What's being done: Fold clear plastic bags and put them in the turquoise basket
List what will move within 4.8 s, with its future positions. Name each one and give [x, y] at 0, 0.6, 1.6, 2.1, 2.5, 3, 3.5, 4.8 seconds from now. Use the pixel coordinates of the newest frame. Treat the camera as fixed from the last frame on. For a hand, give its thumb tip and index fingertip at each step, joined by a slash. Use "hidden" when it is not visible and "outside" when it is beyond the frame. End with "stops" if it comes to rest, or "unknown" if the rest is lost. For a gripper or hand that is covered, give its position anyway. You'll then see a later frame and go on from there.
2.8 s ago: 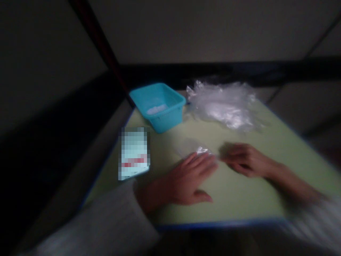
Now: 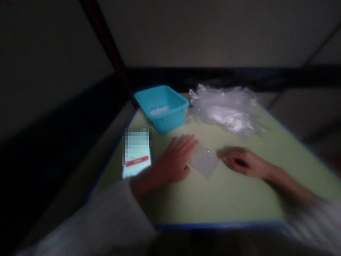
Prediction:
clear plastic bag: [203, 159] [201, 158] [202, 157] [202, 157] [204, 156] [207, 153] [207, 152] [203, 148]
left hand: [183, 164]/[198, 143] [188, 152]/[198, 143] [204, 179]/[212, 161] [206, 181]/[211, 159] [201, 170]/[202, 166] [192, 165]/[202, 160] [200, 159]/[194, 167] [191, 153]/[190, 137]
right hand: [228, 163]/[220, 164] [226, 172]/[220, 172] [222, 175]/[220, 178] [221, 176]/[221, 177] [223, 171]/[217, 172] [224, 160]/[227, 165] [218, 164]/[222, 157] [214, 149]/[217, 143]

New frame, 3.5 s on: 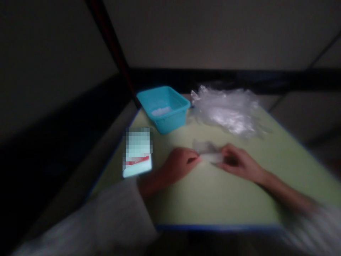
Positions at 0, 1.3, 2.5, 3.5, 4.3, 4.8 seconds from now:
clear plastic bag: [208, 153] [203, 150] [201, 149] stops
left hand: [201, 160]/[194, 168] [192, 154]/[191, 138] [191, 154]/[192, 138] [191, 152]/[192, 141] [205, 168]/[203, 147] [205, 168]/[203, 148]
right hand: [219, 165]/[223, 159] [215, 151]/[218, 145] [203, 175]/[198, 149] [203, 175]/[199, 150] [202, 173]/[200, 146] [200, 174]/[199, 146]

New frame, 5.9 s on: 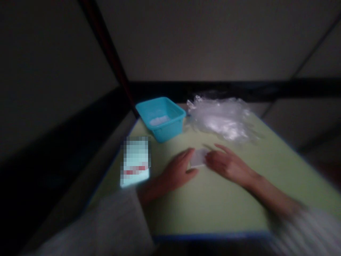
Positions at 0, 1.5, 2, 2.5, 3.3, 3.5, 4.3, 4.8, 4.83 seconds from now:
clear plastic bag: [199, 158] [205, 160] [205, 162] [205, 161] stops
left hand: [195, 170]/[195, 151] [198, 163]/[200, 154] [198, 163]/[201, 156] [198, 164]/[200, 153] [199, 164]/[198, 148] [199, 164]/[199, 148] [197, 164]/[196, 143] stops
right hand: [209, 166]/[206, 165] [210, 158]/[205, 154] [209, 160]/[204, 155] [209, 160]/[204, 149] [210, 159]/[206, 144] [210, 158]/[206, 143] [210, 159]/[209, 138] [210, 160]/[206, 152] [210, 160]/[205, 152]

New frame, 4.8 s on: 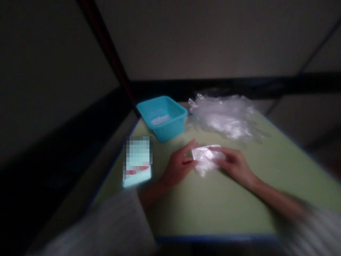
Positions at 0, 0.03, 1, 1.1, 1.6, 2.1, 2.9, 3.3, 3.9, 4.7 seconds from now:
clear plastic bag: [207, 159] [207, 159] [205, 165] [205, 164] [204, 162] [205, 162] [244, 140] [228, 129] [208, 131] [202, 141]
turquoise plastic basket: [163, 118] [163, 118] [163, 118] [163, 118] [163, 118] [163, 118] [192, 122] [204, 139] [208, 144] [209, 145]
left hand: [199, 162]/[196, 141] [199, 162]/[196, 142] [199, 163]/[203, 154] [199, 162]/[203, 152] [192, 158]/[194, 147] [153, 125]/[151, 133] [166, 136]/[160, 141] [175, 143]/[170, 148] [178, 145]/[173, 150] [179, 145]/[175, 150]
right hand: [212, 160]/[208, 151] [213, 159]/[208, 151] [210, 165]/[204, 156] [210, 165]/[204, 156] [209, 164]/[205, 153] [209, 164]/[205, 153] [251, 140]/[247, 127] [236, 130]/[231, 123] [215, 124]/[212, 127] [211, 142]/[205, 148]

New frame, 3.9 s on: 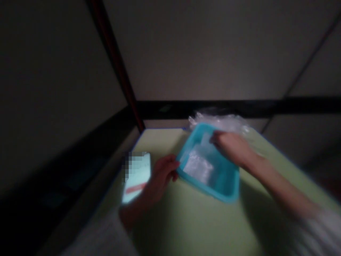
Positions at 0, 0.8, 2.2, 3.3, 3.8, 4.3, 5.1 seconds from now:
clear plastic bag: [209, 148] [204, 158] [168, 136] [162, 137] stops
turquoise plastic basket: [209, 162] [210, 163] [168, 135] [164, 136] stops
clear plastic bag: hidden hidden hidden [205, 148] [212, 184] [213, 204] [213, 202]
left hand: [181, 163]/[175, 168] [182, 163]/[177, 167] [159, 145]/[154, 152] [157, 148]/[162, 154] [183, 160]/[182, 160] [188, 186]/[189, 175] [187, 186]/[194, 171]
right hand: [215, 141]/[213, 145] [212, 159]/[206, 166] [225, 146]/[222, 142] [217, 168]/[207, 161] [229, 169]/[219, 169] [226, 143]/[224, 136] [222, 162]/[212, 153]

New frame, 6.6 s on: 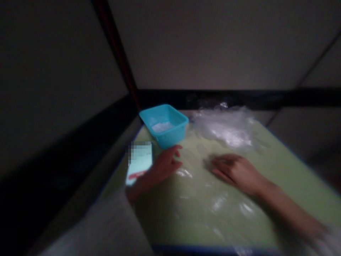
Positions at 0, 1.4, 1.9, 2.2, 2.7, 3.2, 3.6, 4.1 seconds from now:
clear plastic bag: [210, 193] [205, 193] [208, 191] [209, 193] [205, 199] [208, 199] [209, 198] [214, 190]
left hand: [179, 164]/[183, 151] [192, 171]/[193, 156] [190, 169]/[187, 153] [190, 166]/[190, 151] [190, 168]/[195, 156] [189, 165]/[193, 154] [189, 166]/[193, 154] [186, 163]/[189, 148]
right hand: [214, 171]/[211, 167] [201, 186]/[200, 160] [209, 183]/[202, 156] [212, 194]/[198, 165] [206, 198]/[194, 165] [203, 192]/[197, 162] [224, 191]/[218, 164] [236, 184]/[234, 159]

